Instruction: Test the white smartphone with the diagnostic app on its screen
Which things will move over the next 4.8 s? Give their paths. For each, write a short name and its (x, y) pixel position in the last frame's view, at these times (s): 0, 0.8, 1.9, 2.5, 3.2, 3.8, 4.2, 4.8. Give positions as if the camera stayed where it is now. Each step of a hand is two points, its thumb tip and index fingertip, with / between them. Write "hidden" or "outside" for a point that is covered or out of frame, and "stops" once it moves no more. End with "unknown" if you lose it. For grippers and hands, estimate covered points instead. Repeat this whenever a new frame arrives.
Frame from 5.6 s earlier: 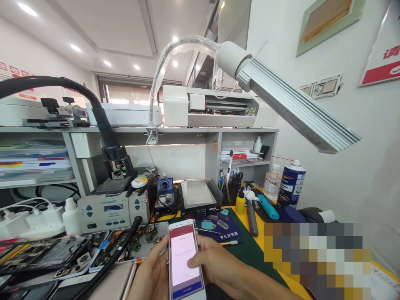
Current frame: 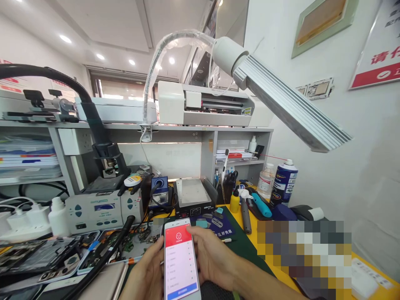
left hand: (181, 250)/(183, 231) (173, 236)/(183, 239) (173, 238)/(187, 237) (171, 236)/(187, 234) (172, 237)/(189, 236) (173, 238)/(185, 240) (173, 238)/(185, 241) (170, 234)/(184, 240)
right hand: (188, 228)/(175, 249) (188, 226)/(178, 247) (187, 230)/(176, 250) (188, 229)/(178, 249) (189, 235)/(177, 250) (188, 240)/(177, 250) (189, 245)/(178, 250) (187, 259)/(176, 251)

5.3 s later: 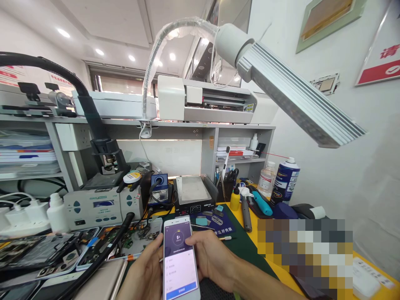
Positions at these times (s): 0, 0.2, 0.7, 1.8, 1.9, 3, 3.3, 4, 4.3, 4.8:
right hand: (188, 242)/(175, 248) (189, 251)/(177, 247) (187, 262)/(174, 248) (187, 265)/(174, 249) (187, 269)/(173, 249) (189, 259)/(177, 249) (187, 231)/(173, 250) (186, 246)/(171, 245) (188, 250)/(174, 247) (188, 268)/(172, 249)

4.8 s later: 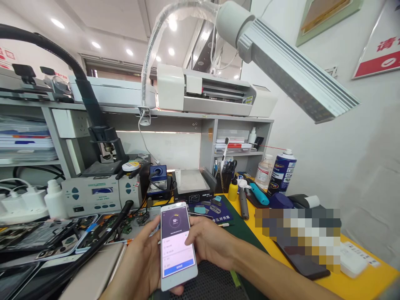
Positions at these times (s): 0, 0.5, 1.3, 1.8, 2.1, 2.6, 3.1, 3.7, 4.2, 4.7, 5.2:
left hand: (170, 221)/(186, 223) (171, 221)/(185, 222) (171, 221)/(186, 226) (171, 220)/(185, 223) (168, 218)/(184, 225) (165, 214)/(181, 227) (163, 213)/(181, 216) (165, 214)/(188, 227) (167, 216)/(190, 223) (174, 235)/(185, 230) (175, 232)/(184, 228)
right hand: (187, 247)/(171, 231) (184, 229)/(174, 235) (189, 247)/(174, 232) (186, 228)/(178, 233) (193, 206)/(182, 224) (198, 196)/(181, 218) (196, 197)/(181, 217) (194, 201)/(179, 220) (190, 231)/(177, 223) (191, 240)/(177, 225) (192, 237)/(176, 226)

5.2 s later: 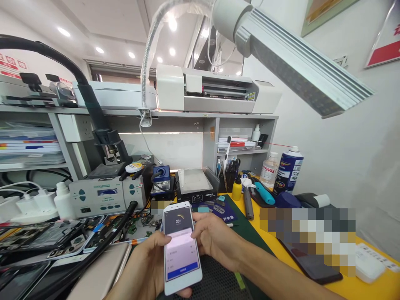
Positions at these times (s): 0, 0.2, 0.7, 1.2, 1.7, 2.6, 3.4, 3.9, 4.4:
left hand: (177, 233)/(187, 229) (178, 235)/(186, 229) (177, 234)/(183, 237) (178, 233)/(190, 233) (177, 235)/(189, 232) (175, 232)/(189, 227) (174, 231)/(190, 228) (176, 232)/(187, 228) (179, 235)/(190, 236)
right hand: (194, 239)/(178, 227) (193, 237)/(177, 228) (193, 246)/(178, 229) (187, 232)/(177, 228) (188, 240)/(177, 229) (186, 266)/(177, 230) (187, 264)/(176, 230) (186, 239)/(177, 229) (187, 240)/(177, 230)

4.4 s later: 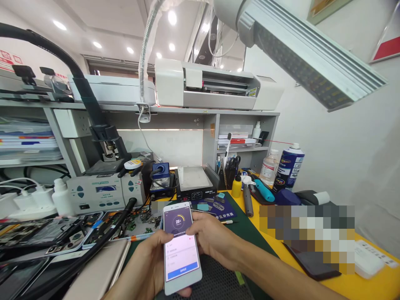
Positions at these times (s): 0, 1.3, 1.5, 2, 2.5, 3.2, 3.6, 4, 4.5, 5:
left hand: (179, 231)/(189, 232) (179, 252)/(187, 232) (178, 249)/(188, 233) (178, 258)/(187, 233) (179, 251)/(186, 230) (178, 250)/(188, 232) (178, 248)/(191, 234) (177, 246)/(189, 232) (180, 249)/(188, 233) (178, 252)/(187, 235)
right hand: (186, 236)/(177, 226) (187, 231)/(180, 226) (187, 230)/(181, 227) (187, 232)/(180, 228) (191, 244)/(179, 226) (185, 242)/(175, 225) (187, 243)/(176, 227) (187, 244)/(176, 226) (188, 241)/(180, 228) (189, 249)/(176, 228)

